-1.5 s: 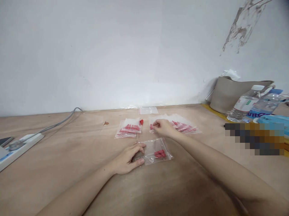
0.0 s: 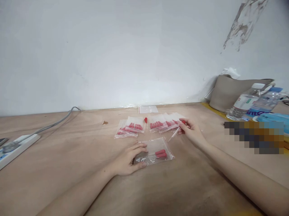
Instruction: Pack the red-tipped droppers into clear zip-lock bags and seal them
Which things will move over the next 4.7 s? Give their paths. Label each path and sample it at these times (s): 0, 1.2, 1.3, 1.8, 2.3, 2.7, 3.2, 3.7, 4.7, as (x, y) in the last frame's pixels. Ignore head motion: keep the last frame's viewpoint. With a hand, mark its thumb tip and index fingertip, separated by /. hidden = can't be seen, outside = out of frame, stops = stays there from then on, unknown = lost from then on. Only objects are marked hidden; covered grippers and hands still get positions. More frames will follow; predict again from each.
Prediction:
red-tipped dropper: (177, 130) (156, 150) (156, 150) hidden hidden hidden hidden hidden hidden
red-tipped dropper: (146, 122) (146, 122) (146, 122) (146, 121) (182, 131) (170, 144) (160, 147) hidden hidden
red-tipped dropper: (145, 122) (145, 122) (145, 122) (145, 122) (145, 122) (145, 122) (145, 122) (147, 122) (182, 138)
left hand: (146, 165)/(149, 152) (146, 162)/(151, 149) (145, 162)/(151, 150) (147, 163)/(152, 150) (146, 162)/(153, 150) (149, 163)/(154, 145) (148, 163)/(153, 146) (149, 164)/(155, 150) (148, 164)/(153, 151)
right hand: (179, 123)/(179, 120) (169, 138)/(165, 137) (166, 129)/(164, 130) (144, 121)/(146, 121) (182, 123)/(186, 122) (170, 138)/(174, 137) (167, 145)/(162, 145) (146, 121)/(148, 120) (181, 129)/(187, 128)

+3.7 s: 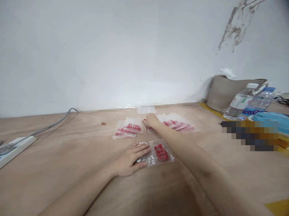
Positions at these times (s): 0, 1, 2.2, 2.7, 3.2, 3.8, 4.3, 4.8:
clear zip-lock bag of droppers: (155, 153) (156, 153) (156, 152) (156, 153) (162, 152) (157, 146) stops
red-tipped dropper: (145, 122) (178, 135) (158, 146) (156, 148) hidden hidden hidden hidden
left hand: (147, 164)/(153, 149) (146, 164)/(151, 151) (147, 164)/(152, 145) (147, 166)/(152, 147) (157, 150)/(156, 137) (152, 165)/(158, 160) (153, 165)/(155, 155) (148, 158)/(151, 156)
right hand: (144, 121)/(146, 120) (179, 128)/(185, 128) (164, 143)/(160, 146) (165, 146)/(166, 144) (183, 160)/(174, 150) (172, 159)/(165, 156) (171, 154)/(167, 152) (170, 152)/(169, 152)

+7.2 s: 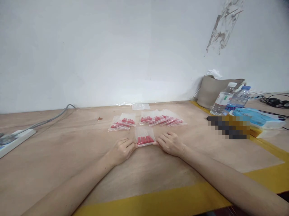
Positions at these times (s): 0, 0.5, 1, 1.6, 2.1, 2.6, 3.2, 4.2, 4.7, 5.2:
clear zip-lock bag of droppers: (145, 137) (135, 146) (96, 127) (90, 128) stops
clear zip-lock bag of droppers: (128, 120) (128, 120) (128, 120) (139, 132) (146, 134) (145, 135) (142, 133) (141, 134) (113, 117) (105, 123)
left hand: (136, 146)/(134, 149) (134, 158)/(142, 152) (92, 136)/(96, 134) (132, 137)/(137, 134) (139, 144)/(141, 144) (137, 143)/(138, 144) (136, 142)/(134, 146) (142, 145)/(139, 129) (111, 121)/(112, 119) (107, 123)/(107, 120)
right hand: (156, 143)/(160, 143) (159, 143)/(160, 144) (137, 127)/(138, 125) (150, 136)/(149, 137) (156, 143)/(158, 144) (154, 143)/(156, 143) (140, 141)/(142, 143) (150, 142)/(156, 143) (145, 139)/(145, 138) (132, 129)/(133, 131)

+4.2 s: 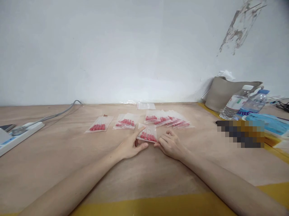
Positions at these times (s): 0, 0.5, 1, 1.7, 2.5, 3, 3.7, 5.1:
clear zip-lock bag of droppers: (148, 134) (120, 114) (111, 120) (107, 121) stops
clear zip-lock bag of droppers: (128, 121) (128, 121) (129, 121) (144, 128) (142, 127) (143, 128) (142, 131) (120, 121)
clear zip-lock bag of droppers: hidden hidden hidden (124, 121) (124, 121) (124, 121) (124, 121) (143, 128)
left hand: (147, 145)/(145, 128) (117, 118)/(118, 116) (113, 121)/(113, 117) (137, 136)/(139, 137) (139, 136)/(140, 137) (137, 136)/(137, 138) (144, 133)/(145, 130) (140, 141)/(142, 138)
right hand: (156, 143)/(162, 145) (151, 139)/(151, 138) (137, 128)/(137, 129) (155, 133)/(155, 135) (143, 135)/(143, 136) (153, 133)/(154, 136) (149, 141)/(151, 138) (157, 134)/(154, 134)

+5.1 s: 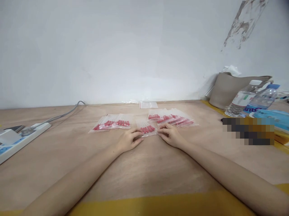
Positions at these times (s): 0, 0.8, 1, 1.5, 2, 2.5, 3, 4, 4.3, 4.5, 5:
clear zip-lock bag of droppers: (146, 127) (144, 126) (145, 126) (143, 125) (145, 125) (145, 125) (139, 125) (126, 116) stops
clear zip-lock bag of droppers: (154, 115) (154, 115) (154, 115) (154, 115) (154, 115) (154, 115) (154, 115) (144, 124) stops
left hand: (143, 140)/(145, 137) (141, 137)/(142, 134) (139, 135)/(140, 135) (139, 134)/(138, 136) (138, 135)/(135, 138) (138, 133)/(135, 138) (142, 129)/(140, 125) (141, 134)/(142, 131) (139, 132)/(141, 132) (137, 132)/(138, 132) (137, 132)/(137, 132)
right hand: (161, 133)/(157, 133) (155, 132)/(155, 133) (155, 133)/(155, 133) (142, 133)/(144, 136) (154, 132)/(155, 134) (155, 131)/(159, 133) (154, 134)/(154, 131) (148, 131)/(144, 130) (156, 130)/(153, 129) (155, 130)/(155, 131) (154, 135)/(151, 130)

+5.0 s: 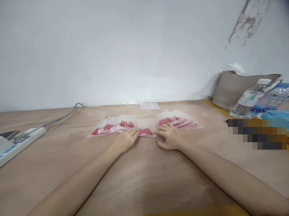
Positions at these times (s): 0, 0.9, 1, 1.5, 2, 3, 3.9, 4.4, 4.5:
clear zip-lock bag of droppers: (145, 128) (147, 128) (148, 128) (148, 128) (132, 121) stops
clear zip-lock bag of droppers: (165, 118) (165, 118) (165, 118) (165, 118) (164, 120) (153, 126) stops
left hand: (138, 136)/(139, 135) (143, 137)/(142, 139) (142, 137)/(141, 139) (141, 136)/(142, 137) (129, 126)/(132, 124) (147, 135)/(148, 135) (147, 134)/(146, 136) stops
right hand: (157, 140)/(153, 134) (153, 134)/(155, 137) (157, 133)/(159, 136) (157, 134)/(162, 135) (167, 127)/(164, 122) (164, 131)/(160, 129) (152, 132)/(152, 134) (166, 128)/(165, 131) (166, 128)/(166, 131)

